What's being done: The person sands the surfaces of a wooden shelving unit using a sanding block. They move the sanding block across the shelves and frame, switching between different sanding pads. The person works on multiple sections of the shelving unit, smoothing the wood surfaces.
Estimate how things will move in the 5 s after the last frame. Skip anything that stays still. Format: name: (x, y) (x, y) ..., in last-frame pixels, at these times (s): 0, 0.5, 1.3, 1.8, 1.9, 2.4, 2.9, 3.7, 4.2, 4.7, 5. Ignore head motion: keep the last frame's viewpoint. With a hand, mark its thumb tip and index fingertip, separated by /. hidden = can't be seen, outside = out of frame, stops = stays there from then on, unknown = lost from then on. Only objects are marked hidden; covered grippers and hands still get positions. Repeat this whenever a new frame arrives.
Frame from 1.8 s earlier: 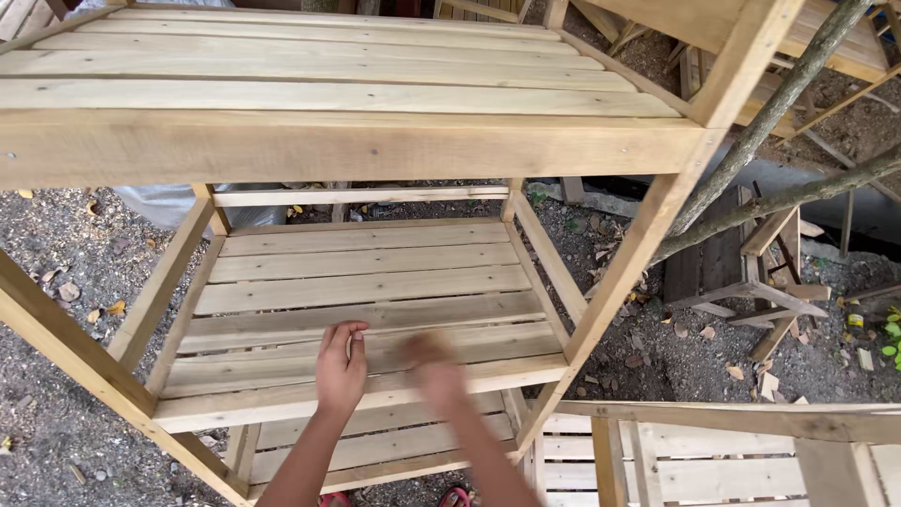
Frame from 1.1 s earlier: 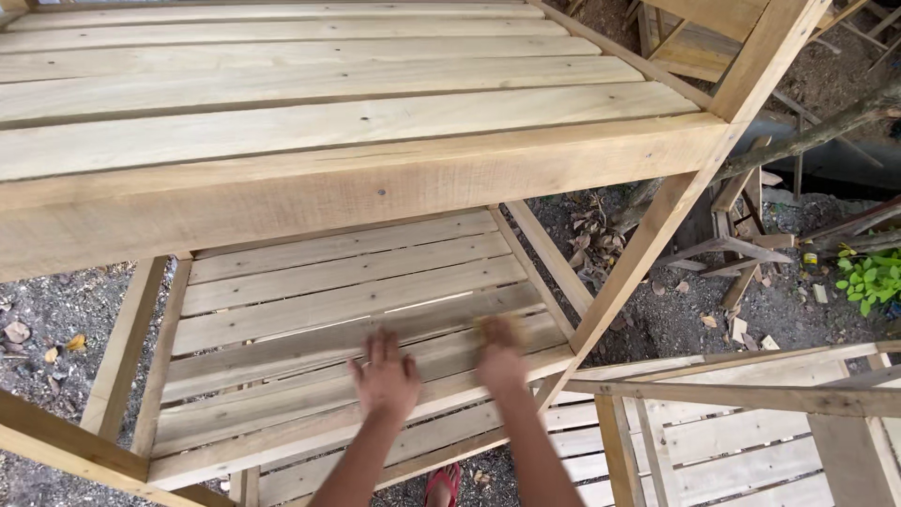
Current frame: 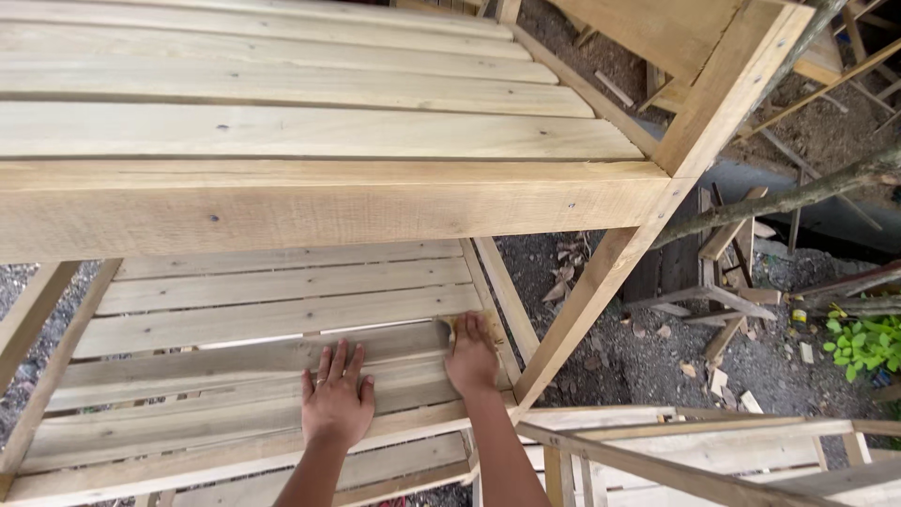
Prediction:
folded tan and black sandpaper: (472, 328) (459, 358) (458, 363) (462, 343) (364, 344) (438, 341) (460, 352) (222, 350) (315, 352) (383, 361) (323, 364)
left hand: (367, 379)/(356, 346) (368, 380)/(357, 346) (369, 377)/(358, 342) (358, 367)/(350, 332) (314, 372)/(301, 338) (232, 402)/(207, 366) (243, 394)/(233, 366) (222, 406)/(183, 372) (217, 395)/(188, 364) (113, 461)/(96, 418) (102, 478)/(85, 429)
right hand: (454, 346)/(462, 325) (443, 367)/(444, 332) (436, 375)/(441, 344) (441, 348)/(452, 317) (344, 355)/(343, 326) (420, 336)/(414, 323) (439, 350)/(435, 327) (220, 389)/(205, 370) (343, 351)/(331, 329) (408, 340)/(403, 318) (215, 362)/(223, 338)

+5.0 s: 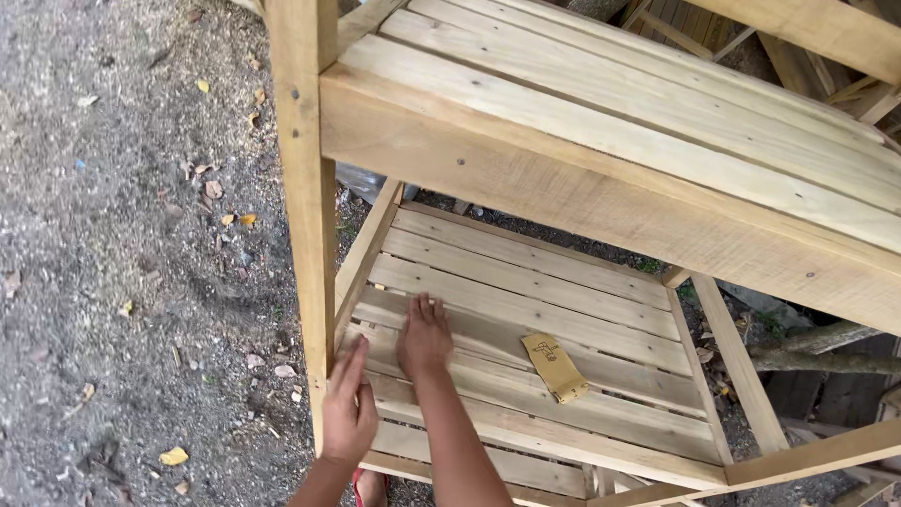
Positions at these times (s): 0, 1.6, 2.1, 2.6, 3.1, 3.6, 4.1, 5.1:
folded tan and black sandpaper: (555, 366) (507, 349) (453, 338) (550, 364) (585, 363) (562, 352) (512, 342) (457, 333)
left hand: (359, 383)/(363, 340) (382, 324)/(368, 296) (382, 325)/(366, 291) (389, 327)/(377, 295) (392, 329)/(378, 300) (396, 330)/(383, 300) (391, 334)/(384, 300) (393, 356)/(395, 321)
right hand: (414, 317)/(422, 298) (485, 352)/(484, 332) (428, 343)/(417, 334) (446, 333)/(446, 318) (557, 353)/(558, 342) (543, 340)/(551, 344) (472, 359)/(488, 333) (427, 328)/(417, 312)

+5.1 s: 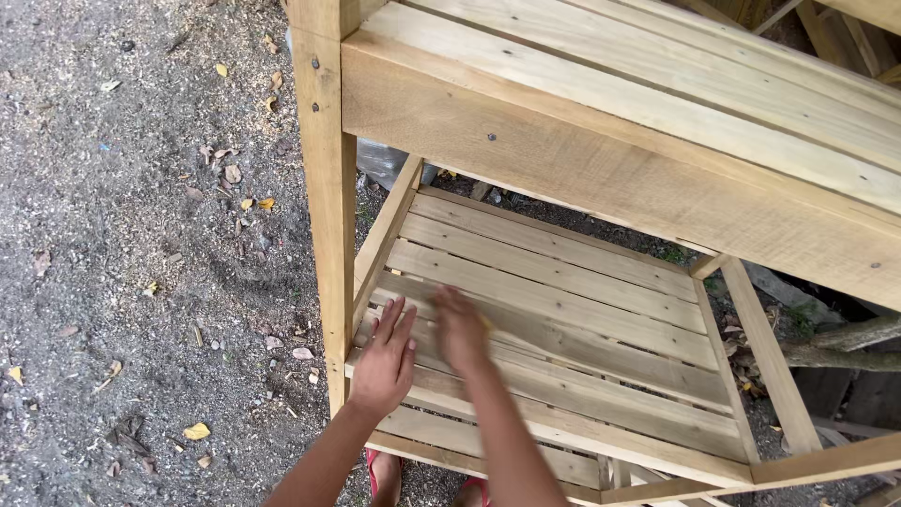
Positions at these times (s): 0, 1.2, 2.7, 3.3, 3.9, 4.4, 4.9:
folded tan and black sandpaper: (474, 321) hidden (556, 386) (632, 395) (677, 421) (683, 428) (692, 448)
left hand: (410, 342)/(412, 308) (412, 337)/(396, 287) (472, 343)/(466, 313) (469, 347)/(464, 314) stops
right hand: (444, 315)/(434, 299) (414, 368)/(407, 343) (509, 379)/(504, 367) (604, 397)/(599, 393) (654, 415)/(650, 407) (661, 425)/(653, 412) (668, 427)/(668, 417)

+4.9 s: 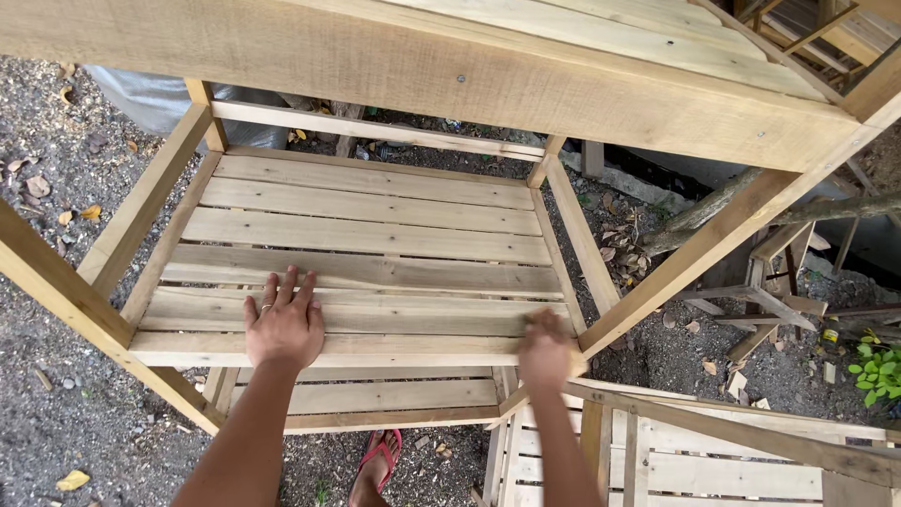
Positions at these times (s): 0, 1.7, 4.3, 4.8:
folded tan and black sandpaper: (553, 342) (383, 337) (516, 327) (459, 436)
left hand: (313, 303)/(309, 271) (313, 303)/(310, 272) (289, 302)/(284, 266) (399, 372)/(402, 334)
right hand: (531, 330)/(532, 322) (367, 343)/(353, 337) (489, 330)/(488, 320) (449, 447)/(453, 434)

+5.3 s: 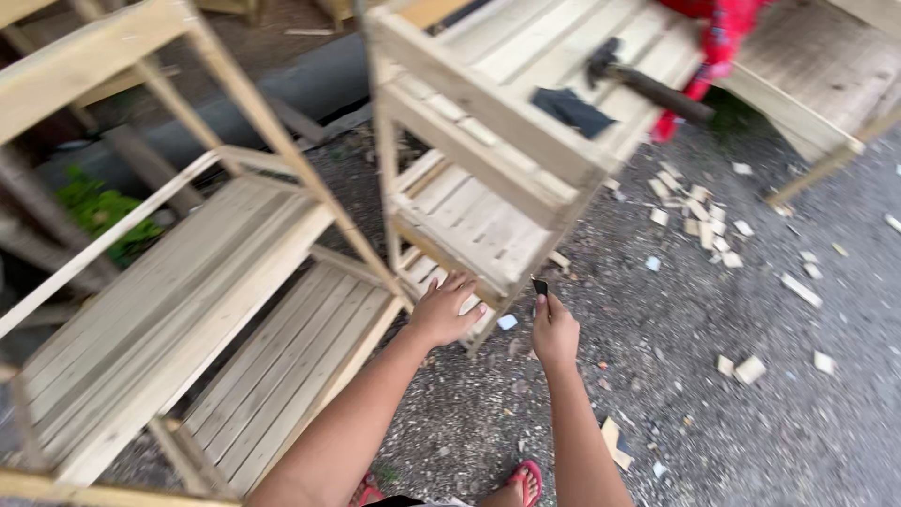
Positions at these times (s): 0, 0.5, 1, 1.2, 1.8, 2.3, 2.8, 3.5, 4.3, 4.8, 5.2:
folded tan and black sandpaper: (541, 289) (727, 303) (827, 280) (868, 261) outside outside outside outside outside outside outside
left hand: (483, 311)/(475, 281) (676, 331)/(664, 292) (778, 283)/(768, 245) (819, 252)/(810, 215) outside outside outside outside outside outside outside
right hand: (541, 297)/(541, 303) (730, 309)/(724, 308) (833, 288)/(820, 285) (872, 266)/(863, 261) outside outside outside outside outside outside outside

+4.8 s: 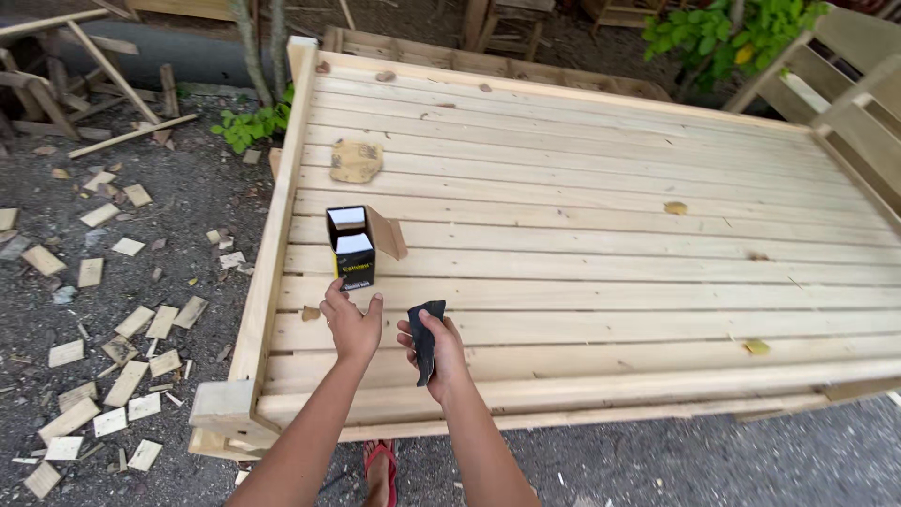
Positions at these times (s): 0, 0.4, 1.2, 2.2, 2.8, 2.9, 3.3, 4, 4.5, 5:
folded tan and black sandpaper: (425, 338) (439, 260) (385, 199) (507, 202) (416, 242) (399, 250) (228, 290) outside outside outside
yellow and black cardboard box: (352, 248) (373, 206) (312, 185) (314, 181) (314, 181) (314, 181) (314, 181) (314, 181) hidden hidden
scratched black sandpaper sheet with tan back: (356, 161) (356, 161) (356, 161) (428, 204) (410, 212) (394, 210) (322, 262) outside outside outside
left hand: (384, 295)/(340, 278) (400, 233)/(354, 208) (336, 224)/(289, 212) (405, 191)/(415, 193) (382, 198)/(391, 205) (363, 199)/(371, 206) (286, 254)/(270, 262) outside outside outside
right hand: (427, 313)/(424, 315) (433, 241)/(431, 248) (373, 199)/(377, 188) (524, 182)/(509, 180) (430, 191)/(412, 189) (422, 184)/(400, 184) (333, 231)/(322, 231) outside outside outside

